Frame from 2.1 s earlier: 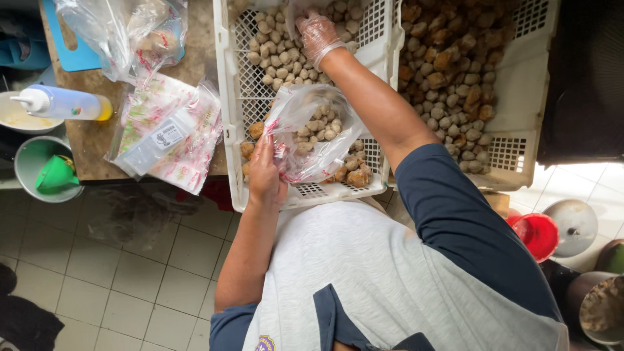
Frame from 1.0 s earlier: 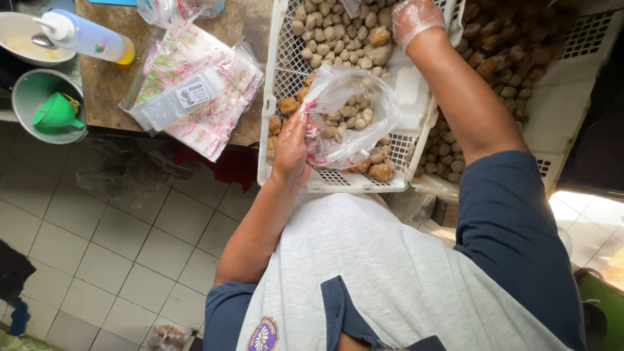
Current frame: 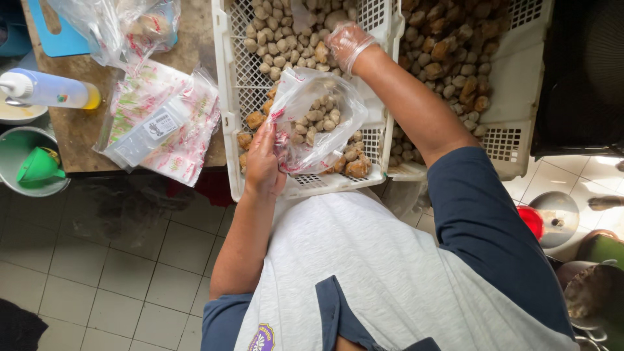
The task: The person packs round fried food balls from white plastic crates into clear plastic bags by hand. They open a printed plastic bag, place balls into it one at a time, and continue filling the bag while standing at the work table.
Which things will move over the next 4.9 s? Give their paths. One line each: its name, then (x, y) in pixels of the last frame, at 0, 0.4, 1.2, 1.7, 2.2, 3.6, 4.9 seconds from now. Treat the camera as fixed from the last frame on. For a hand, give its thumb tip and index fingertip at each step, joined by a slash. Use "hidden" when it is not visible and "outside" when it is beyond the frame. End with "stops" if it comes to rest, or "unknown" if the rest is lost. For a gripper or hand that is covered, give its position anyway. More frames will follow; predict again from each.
left hand: (271, 129)/(279, 115) (272, 123)/(280, 110) (270, 122)/(277, 109) (269, 123)/(275, 111) (270, 120)/(278, 108) (271, 112)/(281, 101) (276, 115)/(285, 104)
right hand: (336, 44)/(323, 36) (330, 66)/(322, 56) (319, 65)/(313, 58) (307, 25)/(304, 0) (307, 65)/(308, 55) (277, 40)/(272, 31) (288, 67)/(284, 65)

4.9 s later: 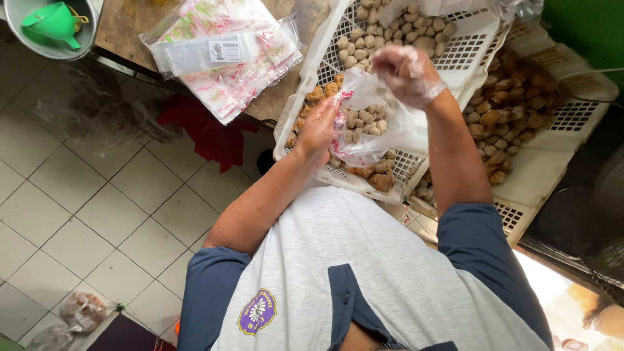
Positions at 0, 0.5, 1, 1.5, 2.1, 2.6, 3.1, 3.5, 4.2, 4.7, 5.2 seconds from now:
clear plastic bag with pink print: (369, 119) (368, 120) (371, 124) (363, 126) (371, 117) (375, 97) (350, 81) (349, 121) (362, 113) (355, 113) (355, 115)
left hand: (336, 102)/(347, 96) (334, 101)/(348, 96) (344, 112)/(350, 120) (351, 135)/(340, 129) (359, 101)/(352, 107) (358, 42)/(355, 46) (329, 60)/(328, 45) (333, 131)/(334, 95) (334, 106)/(340, 107) (343, 109)/(348, 102) (320, 98)/(338, 100)
right hand: (372, 66)/(369, 62) (376, 41)/(378, 32) (383, 78)/(383, 76) (349, 48)/(348, 42) (375, 130)/(374, 121) (424, 120)/(429, 120) (378, 79)/(378, 74) (372, 129)/(371, 122) (424, 74)/(424, 71) (374, 115)/(371, 106) (385, 66)/(379, 50)

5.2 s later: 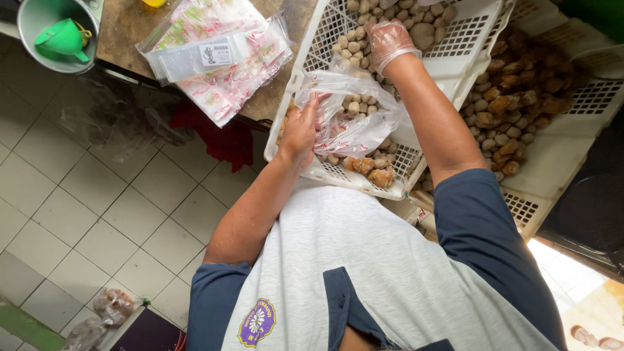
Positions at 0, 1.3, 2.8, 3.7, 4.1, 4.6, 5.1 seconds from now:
left hand: (313, 95)/(333, 96) (316, 95)/(337, 92) (321, 94)/(339, 91) (341, 109)/(356, 114) (343, 116)/(356, 120) (344, 113)/(357, 122) (328, 101)/(344, 99)
right hand: (385, 56)/(377, 40) (366, 87)/(361, 82) (364, 70)/(367, 65) (362, 40)/(363, 27) (362, 31)/(362, 25) (359, 44)/(353, 37) (362, 95)/(361, 87)

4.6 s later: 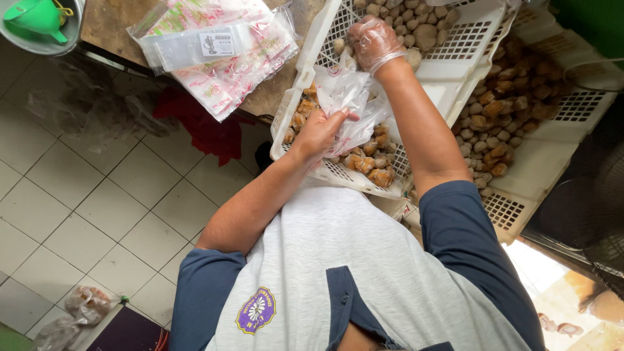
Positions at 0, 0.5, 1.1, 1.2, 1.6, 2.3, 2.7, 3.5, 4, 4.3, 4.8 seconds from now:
clear plastic bag with pink print: (352, 102) (347, 106) (355, 104) (356, 103) (353, 104) (342, 104) (345, 106) (346, 107) (350, 106) (348, 103) (358, 134)
left hand: (348, 111)/(360, 120) (333, 99)/(348, 97) (344, 116)/(354, 122) (341, 110)/(354, 110) (331, 103)/(345, 97) (325, 98)/(339, 100) (324, 100)/(342, 100) (320, 98)/(334, 95) (320, 95)/(333, 92) (320, 86)/(338, 87) (319, 106)/(336, 108)
right hand: (361, 40)/(356, 33) (367, 94)/(365, 85) (375, 39)/(373, 33) (378, 33)/(380, 25) (371, 48)/(370, 53) (359, 87)/(360, 82) (356, 54)/(354, 42) (354, 50)/(357, 40) (360, 49)/(365, 45) (351, 109)/(359, 101) (374, 172)/(393, 170)

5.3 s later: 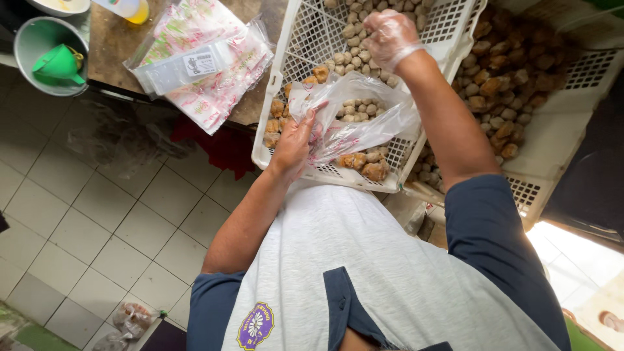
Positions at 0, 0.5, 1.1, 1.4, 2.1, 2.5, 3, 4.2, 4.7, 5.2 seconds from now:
left hand: (312, 111)/(330, 104) (312, 112)/(330, 105) (318, 107)/(330, 108) (329, 117)/(344, 118) (316, 112)/(331, 107) (312, 108)/(328, 99) stops
right hand: (365, 46)/(369, 34) (336, 69)/(340, 62) (372, 157)/(376, 146) (386, 107)/(386, 107) (353, 47)/(361, 39) (358, 41)/(359, 39) (338, 0)/outside (359, 67)/(359, 67) (350, 54)/(354, 48) outside

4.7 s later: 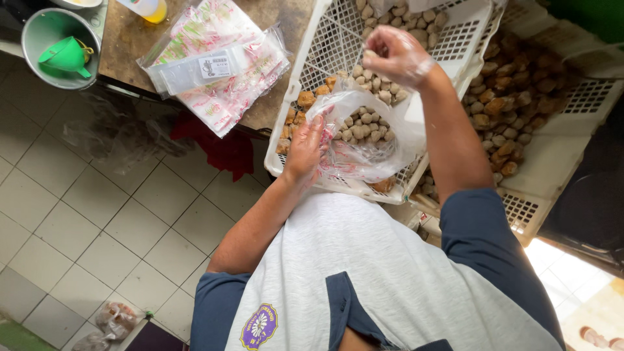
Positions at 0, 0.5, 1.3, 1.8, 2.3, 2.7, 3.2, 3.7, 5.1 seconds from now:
right hand: (362, 67)/(367, 61) outside (399, 36)/(398, 31) (390, 75)/(388, 73) (395, 33)/(394, 24) (376, 69)/(372, 66) (373, 52)/(376, 48) (381, 60)/(381, 53) (377, 44)/(380, 39)

